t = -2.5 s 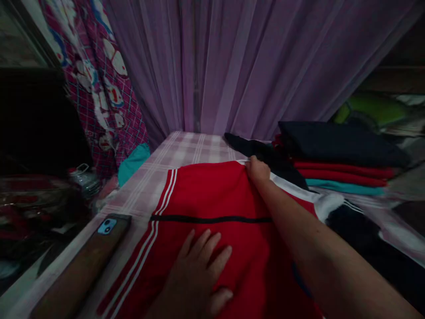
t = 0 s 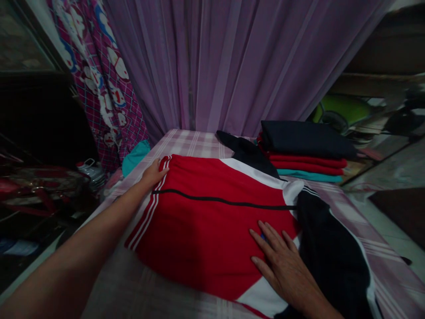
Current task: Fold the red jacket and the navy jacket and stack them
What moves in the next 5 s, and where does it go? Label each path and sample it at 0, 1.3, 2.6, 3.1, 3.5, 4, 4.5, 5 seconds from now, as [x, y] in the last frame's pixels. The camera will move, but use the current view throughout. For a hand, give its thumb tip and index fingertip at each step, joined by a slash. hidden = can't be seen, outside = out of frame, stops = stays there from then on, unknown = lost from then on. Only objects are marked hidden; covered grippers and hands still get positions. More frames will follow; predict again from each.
red track jacket with navy sleeves: [226, 213] [217, 214] [219, 210] [234, 210] [232, 212] [231, 213] [224, 216] [216, 214]
left hand: [168, 167]/[159, 158] [145, 221]/[149, 206] [155, 211]/[153, 199] [154, 208]/[154, 197] [165, 199]/[156, 192] [164, 196]/[156, 193] [149, 195]/[149, 183] [177, 172]/[174, 165]
right hand: [254, 255]/[248, 230] [216, 246]/[211, 234] [292, 200]/[300, 199] [311, 191]/[316, 192] [300, 195]/[312, 190] [297, 194]/[309, 187] [283, 187]/[287, 181] [241, 167]/[243, 161]

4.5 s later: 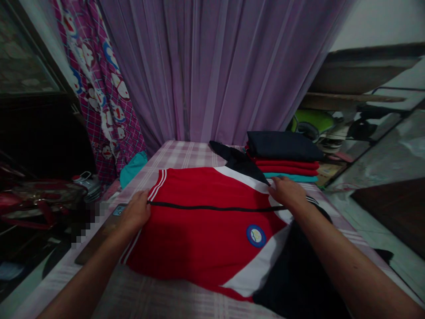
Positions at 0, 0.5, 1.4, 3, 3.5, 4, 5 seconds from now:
red track jacket with navy sleeves: [219, 217] [213, 218] [217, 217] [224, 209] [218, 205] [219, 207] [221, 218]
left hand: [150, 202]/[149, 191] [175, 180]/[172, 173] [170, 224]/[166, 209] [150, 213]/[152, 211] [143, 222]/[139, 214] [136, 208]/[138, 206] [175, 238]/[178, 221]
right hand: [269, 188]/[272, 183] [233, 173]/[235, 168] [242, 210]/[241, 197] [292, 125]/[282, 132] [295, 230]/[294, 229] [310, 219]/[300, 216] [264, 235]/[261, 218]

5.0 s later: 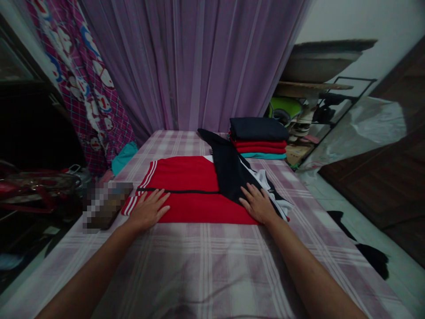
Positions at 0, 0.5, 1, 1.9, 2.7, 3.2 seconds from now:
left hand: [168, 207]/[170, 196] [167, 205]/[167, 197] [230, 170]/[236, 171] [224, 161]/[227, 161] [185, 152]/[185, 153] [156, 189]/[160, 187]
right hand: [239, 199]/[238, 188] [240, 198]/[240, 188] [240, 198]/[240, 188] [239, 199]/[240, 188] [258, 196]/[257, 184] [263, 206]/[252, 200]

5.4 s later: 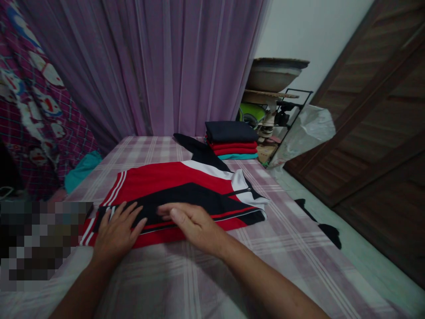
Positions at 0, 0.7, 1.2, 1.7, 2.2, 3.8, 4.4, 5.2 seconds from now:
red track jacket with navy sleeves: [183, 195] [184, 200] [191, 217] [191, 214] [193, 214] [193, 222] [197, 222] [198, 221]
left hand: [143, 222]/[142, 208] [109, 246]/[130, 229] [109, 258]/[132, 242] [156, 220]/[152, 204] [148, 202]/[146, 202] [126, 216]/[125, 214] [217, 185]/[222, 185] unknown
right hand: [170, 218]/[165, 208] [250, 213]/[240, 208] [279, 234]/[260, 232] [200, 211]/[196, 195] [219, 169]/[217, 168] [237, 202]/[230, 199] [238, 214]/[228, 214] [239, 218]/[233, 210]

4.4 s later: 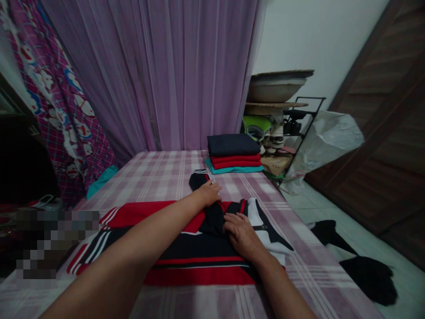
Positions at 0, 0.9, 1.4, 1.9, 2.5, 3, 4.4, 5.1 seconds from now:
red track jacket with navy sleeves: [189, 239] [189, 238] [180, 244] [184, 240] [187, 237] [181, 240] [187, 236] [183, 238]
right hand: [233, 234]/[222, 233] [232, 239]/[227, 229] [247, 238]/[238, 235] [237, 221]/[240, 221] [203, 229]/[206, 224] [223, 247]/[218, 246] [223, 212]/[223, 205] [247, 200]/[248, 197]

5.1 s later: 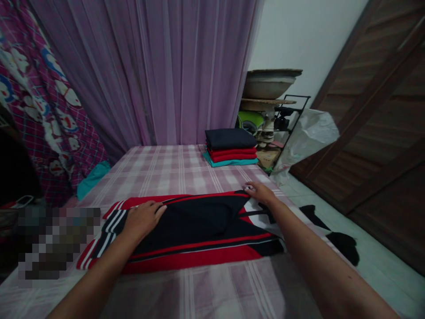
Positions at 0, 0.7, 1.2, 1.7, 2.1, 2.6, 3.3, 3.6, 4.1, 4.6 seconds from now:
red track jacket with navy sleeves: [189, 228] [188, 223] [189, 225] [192, 223] [188, 225] [191, 223] [188, 224] [175, 213] [167, 209] [179, 206]
left hand: [164, 207]/[162, 204] [151, 193]/[149, 197] [161, 209]/[163, 198] [168, 216]/[167, 201] unknown
right hand: [246, 189]/[246, 188] [242, 183]/[241, 184] [218, 201]/[214, 193] [221, 198]/[220, 189] [201, 204]/[200, 190] [195, 217]/[195, 205] [239, 195]/[237, 192] [208, 154]/[208, 150] [196, 190]/[203, 179] [197, 212]/[205, 188]

